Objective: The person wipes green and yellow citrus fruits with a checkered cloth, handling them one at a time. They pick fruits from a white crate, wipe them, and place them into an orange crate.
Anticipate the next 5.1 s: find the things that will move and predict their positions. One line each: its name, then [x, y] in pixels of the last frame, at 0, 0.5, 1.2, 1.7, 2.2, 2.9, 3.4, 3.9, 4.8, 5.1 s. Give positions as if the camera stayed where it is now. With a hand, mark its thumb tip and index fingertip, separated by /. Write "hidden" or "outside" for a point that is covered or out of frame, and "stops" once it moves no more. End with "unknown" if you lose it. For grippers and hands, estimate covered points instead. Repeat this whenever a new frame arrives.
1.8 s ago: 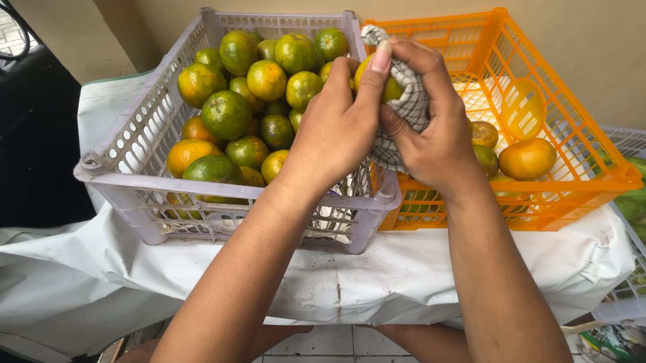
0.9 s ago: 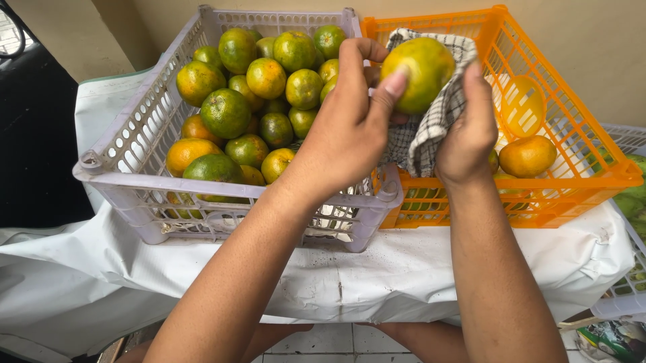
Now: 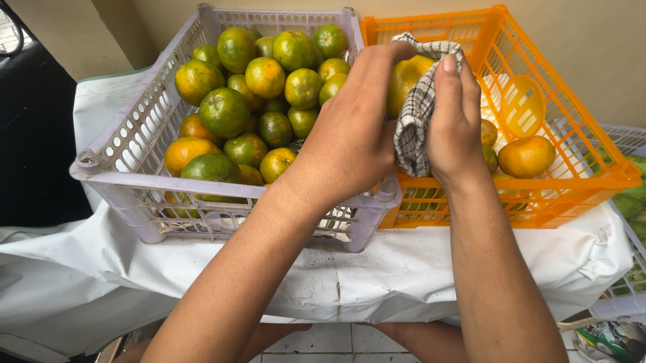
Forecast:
checkered cloth: [418, 111] [421, 103] [392, 122] [395, 130] [391, 124] [397, 115] [397, 129] [400, 114] [378, 105] [383, 106]
yellow-green citrus fruit: [412, 85] [406, 79] [381, 81] [383, 86] [382, 83] [373, 84] [384, 81] [379, 74] [346, 66] [349, 67]
left hand: [393, 126]/[412, 56] [408, 81]/[393, 73] [374, 86]/[377, 57] [366, 82]/[374, 56] [373, 82]/[379, 64] [382, 68]/[376, 66] [395, 94]/[357, 55] [378, 86]/[357, 64] [347, 62]/[330, 61] [342, 66]/[336, 50]
right hand: [449, 60]/[433, 80] [465, 54]/[437, 89] [404, 77]/[391, 47] [400, 76]/[387, 86] [399, 78]/[390, 44] [385, 103]/[385, 50] [417, 76]/[395, 38] [395, 90]/[406, 41] [380, 102]/[386, 45] [384, 96]/[390, 49]

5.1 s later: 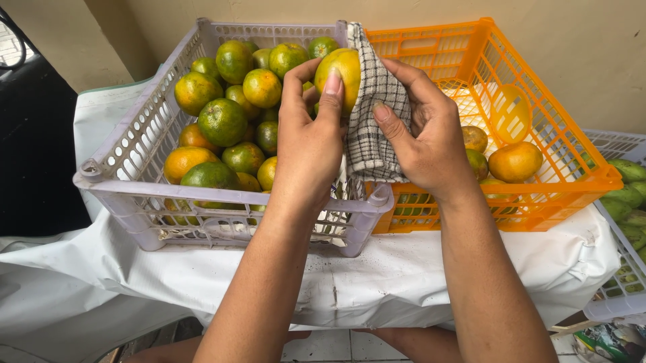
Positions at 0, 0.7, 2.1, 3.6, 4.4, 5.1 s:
checkered cloth: [374, 116] [379, 123] [390, 123] [392, 110] [394, 119] [404, 123]
yellow-green citrus fruit: [341, 80] [356, 90] [373, 89] [377, 87] [383, 91] [380, 94]
left hand: [335, 79]/[330, 64] [368, 98]/[352, 63] [377, 92]/[372, 68] [393, 95]/[382, 95] [376, 128]/[378, 57] [379, 97]/[372, 69]
right hand: [375, 107]/[380, 63] [378, 102]/[384, 68] [403, 90]/[389, 58] [411, 89]/[396, 41] [415, 80]/[394, 54] [420, 77]/[410, 111]

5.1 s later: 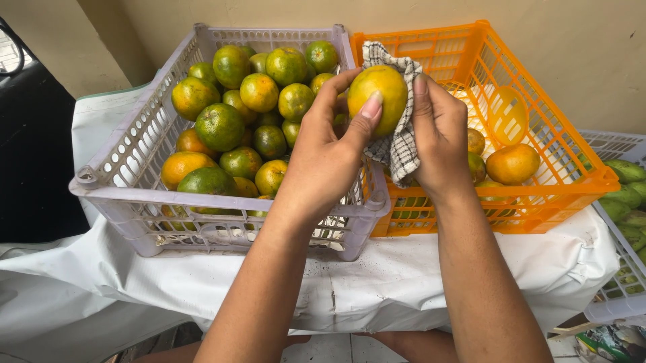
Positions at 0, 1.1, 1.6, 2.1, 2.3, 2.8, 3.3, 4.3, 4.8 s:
checkered cloth: [402, 126] [388, 142] [388, 130] [456, 112] [465, 121] [379, 130] [377, 131] [401, 147] [404, 125]
yellow-green citrus fruit: [378, 98] [362, 92] [362, 98] [317, 77] [315, 78] [315, 80] [311, 82] stops
left hand: [376, 101]/[369, 73] [345, 89]/[353, 71] [343, 92]/[351, 72] [302, 76]/[293, 73] [299, 76]/[292, 73] [303, 77]/[294, 74] [304, 77]/[296, 73] [307, 77]/[302, 73] [308, 78]/[301, 73]
right hand: [417, 80]/[407, 114] [399, 90]/[392, 122] [399, 86]/[391, 96] [540, 95]/[536, 93] [558, 111]/[555, 104] [356, 118]/[359, 89] [367, 142]/[358, 130] [374, 154]/[406, 162] [382, 125]/[404, 144]

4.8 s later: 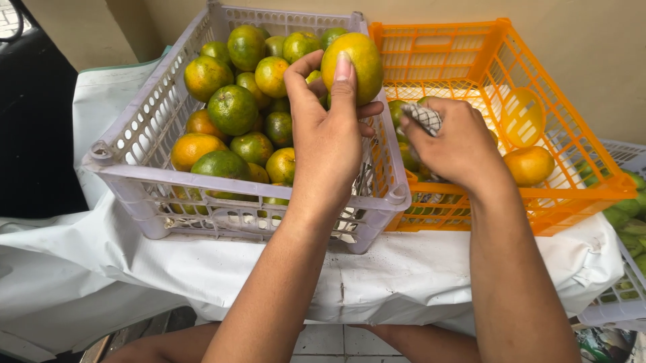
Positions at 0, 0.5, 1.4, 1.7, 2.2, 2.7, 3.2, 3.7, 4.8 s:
checkered cloth: [424, 120] [411, 104] [408, 158] [435, 155] [366, 118] [376, 117] [347, 131] hidden hidden
yellow-green citrus fruit: [351, 69] [328, 58] [418, 99] [464, 90] [461, 127] [520, 131] stops
green citrus fruit: hidden hidden hidden [326, 159] [326, 159] [326, 159] [326, 159] [326, 159] [318, 138]
left hand: [340, 64]/[329, 58] [315, 58]/[300, 54] [415, 108]/[403, 81] [424, 132]/[428, 104] [430, 159]/[405, 169] [422, 152]/[414, 149] [438, 130]/[435, 114] [297, 156]/[293, 137] [299, 164]/[303, 118]
right hand: [401, 119]/[423, 140] [414, 87]/[417, 70] [396, 114]/[411, 74] [441, 115]/[466, 53] [446, 142]/[453, 110] [435, 134]/[429, 106] [427, 118]/[413, 108] [338, 128]/[314, 108] [305, 165]/[319, 114]

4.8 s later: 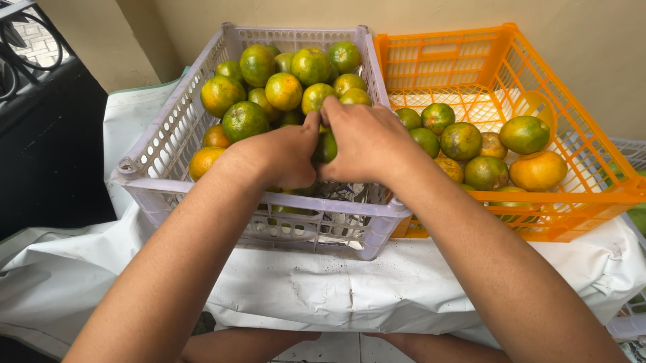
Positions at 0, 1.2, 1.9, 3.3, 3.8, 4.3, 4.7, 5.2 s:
checkered cloth: hidden [426, 93] [419, 93] [426, 122] [422, 129] [423, 107] [442, 132] [443, 121]
green citrus fruit: [325, 146] [318, 77] [392, 80] [417, 87] [413, 89] [404, 81] [433, 90] [425, 87]
left hand: [308, 172]/[312, 128] [352, 73]/[319, 68] [391, 67]/[382, 66] [418, 88]/[407, 77] [424, 83]/[409, 89] [394, 67]/[398, 68] [419, 136]/[457, 81] [426, 88]/[405, 76]
right hand: [313, 172]/[326, 123] [400, 86]/[423, 63] [538, 68]/[422, 34] [447, 94]/[436, 54] [446, 94]/[429, 67] [404, 123]/[429, 47] [473, 81]/[443, 53] [482, 75]/[446, 44]

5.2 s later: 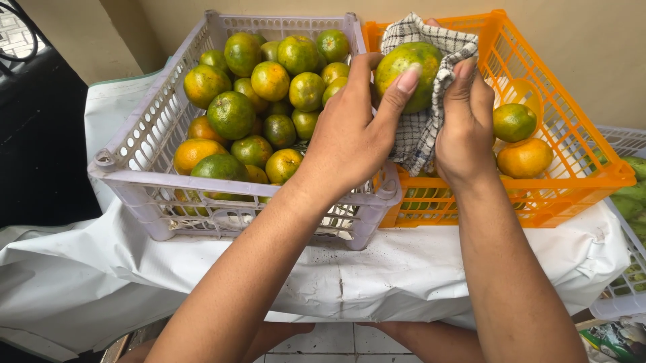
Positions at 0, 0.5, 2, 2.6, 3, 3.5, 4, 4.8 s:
checkered cloth: [429, 111] [423, 119] [401, 115] [420, 118] [412, 88] [424, 108] [404, 99] [416, 105]
green citrus fruit: [409, 76] [417, 82] [386, 86] [404, 85] [386, 56] [408, 82] [386, 73] [406, 65]
left hand: [410, 76]/[390, 65] [426, 113]/[425, 48] [374, 60]/[386, 67] [408, 112]/[407, 53] [373, 63]/[376, 31] [419, 101]/[426, 46] [404, 76]/[386, 52] [402, 75]/[398, 68]
right hand: [467, 63]/[432, 31] [445, 63]/[421, 61] [410, 86]/[396, 40] [442, 62]/[417, 73] [391, 93]/[414, 29] [460, 71]/[423, 41] [412, 87]/[409, 33] [432, 80]/[431, 32]

